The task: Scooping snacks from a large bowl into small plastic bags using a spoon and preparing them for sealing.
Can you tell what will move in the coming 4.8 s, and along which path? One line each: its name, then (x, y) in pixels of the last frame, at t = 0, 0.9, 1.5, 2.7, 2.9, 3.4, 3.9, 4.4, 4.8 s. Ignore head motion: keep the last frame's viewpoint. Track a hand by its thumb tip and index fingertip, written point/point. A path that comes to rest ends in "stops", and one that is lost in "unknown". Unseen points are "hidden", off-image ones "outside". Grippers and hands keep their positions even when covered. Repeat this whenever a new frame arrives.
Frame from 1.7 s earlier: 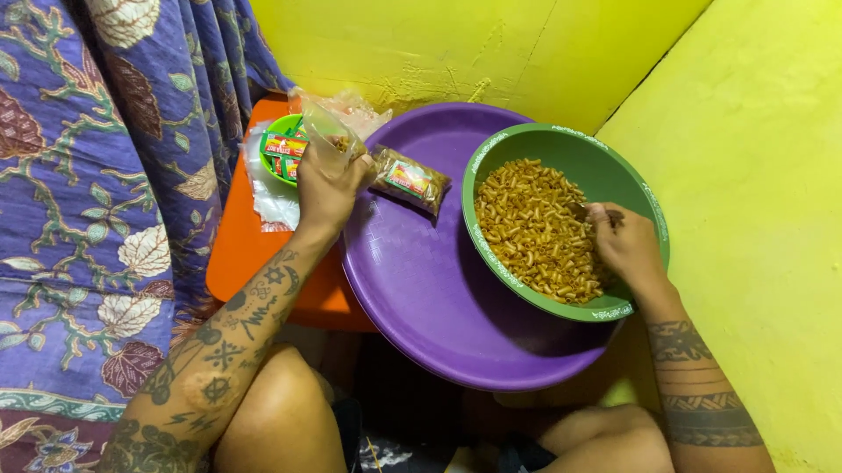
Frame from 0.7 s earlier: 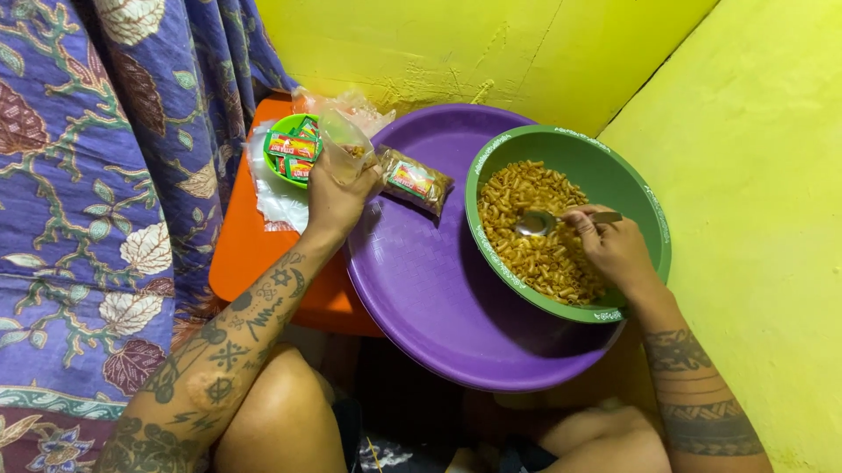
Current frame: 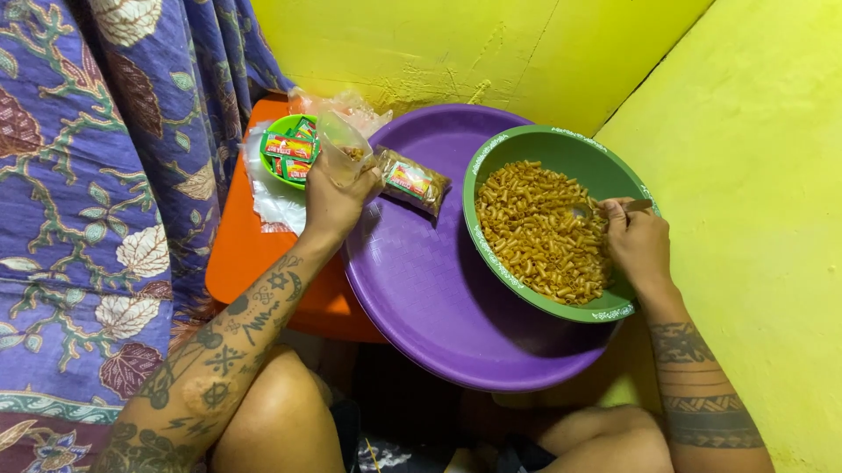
small clear plastic snack bag: (345, 150) (347, 151) (348, 150) (401, 178) (419, 191) (471, 259) (471, 264) (469, 258) (477, 266)
metal spoon: (608, 209) (610, 208) (607, 209) (596, 219) (607, 212) (596, 211) (596, 211) (576, 218) (505, 275)
left hand: (389, 175)/(366, 157) (391, 177)/(367, 158) (391, 176)/(367, 158) (425, 214)/(411, 190) (440, 229)/(427, 204) (478, 298)/(477, 266) (476, 301)/(478, 275) (473, 300)/(465, 272) (481, 303)/(474, 276)
right hand: (610, 203)/(601, 212) (614, 199)/(599, 212) (616, 198)/(599, 213) (608, 203)/(594, 216) (621, 196)/(602, 207) (611, 193)/(591, 206) (612, 193)/(592, 205) (589, 201)/(569, 211) (498, 269)/(491, 265)

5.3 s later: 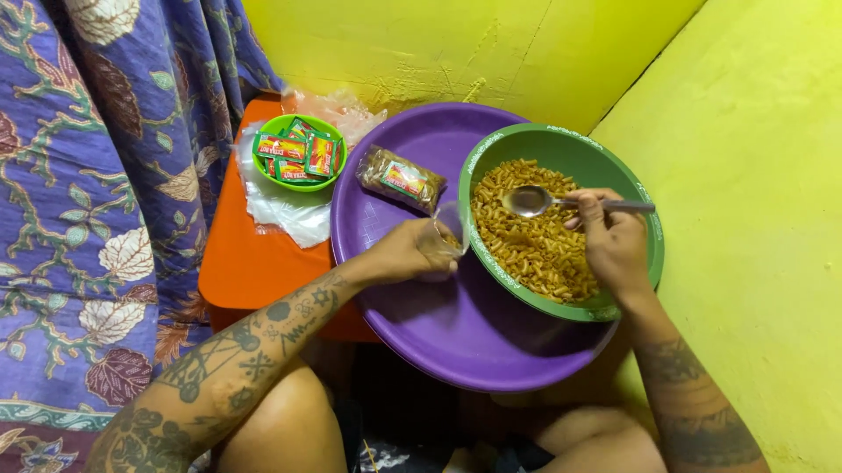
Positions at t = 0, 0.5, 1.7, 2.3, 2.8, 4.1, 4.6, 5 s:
small clear plastic snack bag: (443, 240) (439, 224) (456, 274) (465, 273) (456, 272) (398, 176) (327, 157) (346, 158)
metal spoon: (576, 204) (592, 214) (496, 284) (519, 266) (504, 273) (598, 201) (596, 210) (582, 214)
left hand: (455, 271)/(453, 242) (462, 249)/(458, 223) (459, 309)/(461, 286) (462, 310)/(470, 287) (452, 322)/(467, 278) (405, 216)/(398, 166) (363, 190)/(337, 165) (373, 191)/(353, 164)
right hand: (584, 189)/(564, 199) (602, 200)/(586, 208) (480, 290)/(469, 284) (503, 267)/(491, 266) (489, 277)/(477, 275) (610, 191)/(594, 188) (596, 204)/(588, 209) (579, 207)/(571, 214)

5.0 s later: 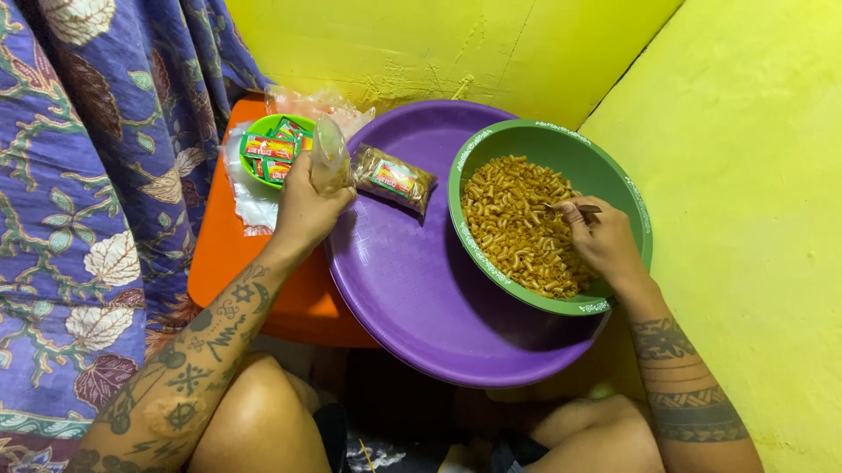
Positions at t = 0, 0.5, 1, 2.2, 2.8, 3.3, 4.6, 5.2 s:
small clear plastic snack bag: (330, 158) (333, 157) (341, 160) (434, 245) (441, 264) (448, 276) (437, 270) (441, 268)
metal spoon: (568, 208) (550, 217) (578, 206) (582, 209) (566, 208) (475, 280) (484, 282) (477, 270)
left hand: (358, 190)/(338, 163) (363, 191)/(341, 162) (375, 199)/(344, 157) (434, 286)/(444, 248) (443, 306)/(452, 272) (445, 316)/(451, 280) (439, 312)/(444, 277) (440, 308)/(443, 269)
right hand: (565, 201)/(557, 208) (550, 205)/(546, 216) (584, 194)/(579, 208) (595, 193)/(574, 204) (575, 188)/(556, 201) (464, 282)/(454, 280) (465, 287)/(449, 279) (469, 275)/(455, 269)

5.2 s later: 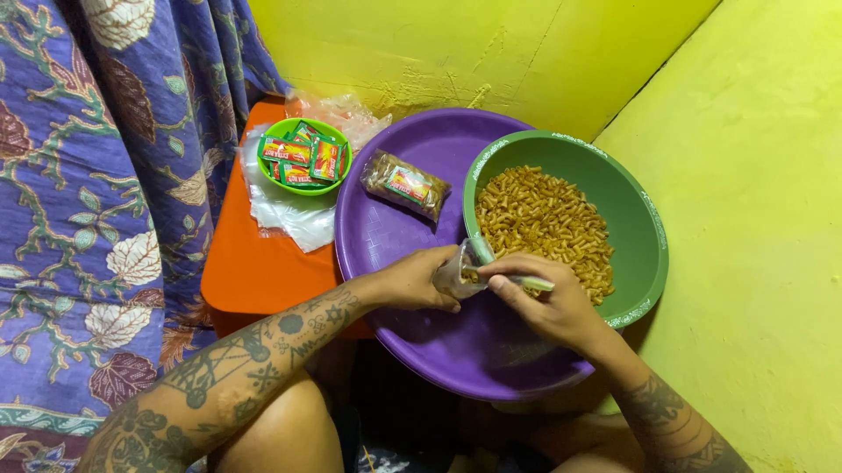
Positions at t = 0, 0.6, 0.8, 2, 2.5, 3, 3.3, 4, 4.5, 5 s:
small clear plastic snack bag: (462, 272) (463, 269) (464, 269) (462, 271) (463, 273) (468, 274) (471, 268) (419, 215) (358, 151) (358, 155)
metal spoon: (503, 276) (509, 273) (510, 272) (509, 271) (512, 272) (513, 273) (523, 272) (448, 196) (367, 107) (367, 111)
left hand: (459, 312)/(464, 273) (457, 303)/(467, 267) (459, 303)/(467, 269) (460, 310)/(469, 272) (453, 323)/(464, 258) (471, 312)/(476, 276) (465, 304)/(473, 273) (433, 256)/(431, 209) (400, 182)/(371, 152) (405, 186)/(378, 158)
right hand: (494, 281)/(480, 274) (504, 277)/(490, 272) (507, 276)/(493, 269) (497, 273)/(485, 268) (500, 276)/(489, 273) (497, 274)/(489, 273) (508, 269)/(499, 266) (587, 441)/(550, 450) (562, 243)/(562, 237) (578, 232)/(557, 229)

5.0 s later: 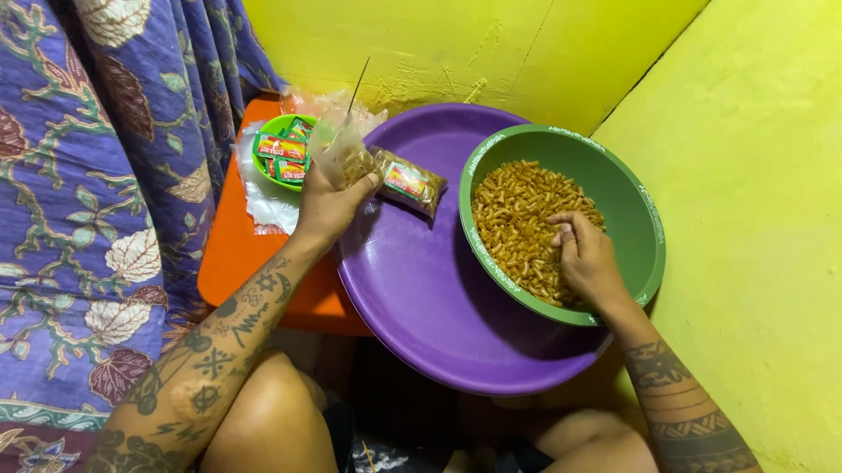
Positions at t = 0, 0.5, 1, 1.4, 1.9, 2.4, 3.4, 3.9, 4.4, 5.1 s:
small clear plastic snack bag: (342, 152) (376, 170) (472, 284) (465, 275) (423, 229) (443, 250) (462, 276) (458, 280) (455, 268) (457, 275)
metal spoon: (350, 108) (367, 138) (531, 285) (561, 241) (593, 230) (580, 233) (503, 305) (505, 288) (504, 256) (501, 267)
left hand: (390, 182)/(363, 155) (425, 197)/(410, 179) (467, 323)/(493, 291) (449, 322)/(475, 288) (438, 274)/(449, 233) (436, 293)/(448, 264) (446, 318)/(461, 295) (451, 319)/(460, 287) (452, 299)/(452, 274) (455, 309)/(455, 281)
right hand: (566, 226)/(546, 224) (547, 240)/(531, 232) (511, 287)/(507, 272) (584, 255)/(562, 240) (611, 223)/(589, 224) (601, 219)/(579, 225) (487, 320)/(477, 300) (491, 291)/(481, 288) (488, 257)/(481, 262) (484, 269)/(476, 273)

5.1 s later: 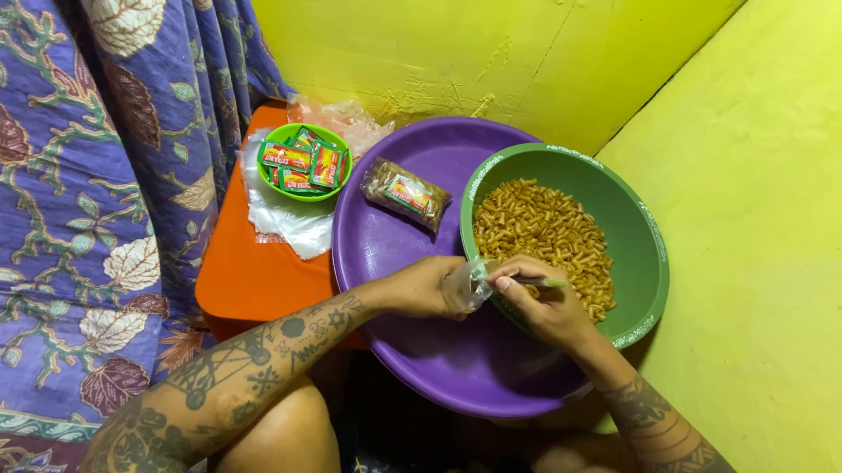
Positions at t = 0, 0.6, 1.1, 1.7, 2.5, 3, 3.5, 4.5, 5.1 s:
small clear plastic snack bag: (467, 285) (469, 286) (469, 285) (468, 290) (464, 290) (467, 286) (469, 284) (469, 284) (458, 258)
metal spoon: (513, 279) (523, 282) (527, 280) (518, 289) (515, 285) (524, 283) (526, 281) (528, 276) (575, 237)
left hand: (465, 319)/(465, 291) (461, 333)/(468, 303) (463, 324)/(466, 300) (466, 332)/(472, 301) (461, 328)/(469, 297) (463, 325)/(471, 298) (463, 322)/(470, 298) (464, 323)/(469, 301) (456, 292)/(459, 238)
right hand: (496, 281)/(488, 284) (507, 283)/(497, 285) (514, 281)/(502, 280) (499, 294)/(490, 292) (497, 291)/(488, 289) (508, 285)/(495, 283) (509, 281)/(495, 277) (508, 279)/(494, 274) (600, 220)/(567, 226)

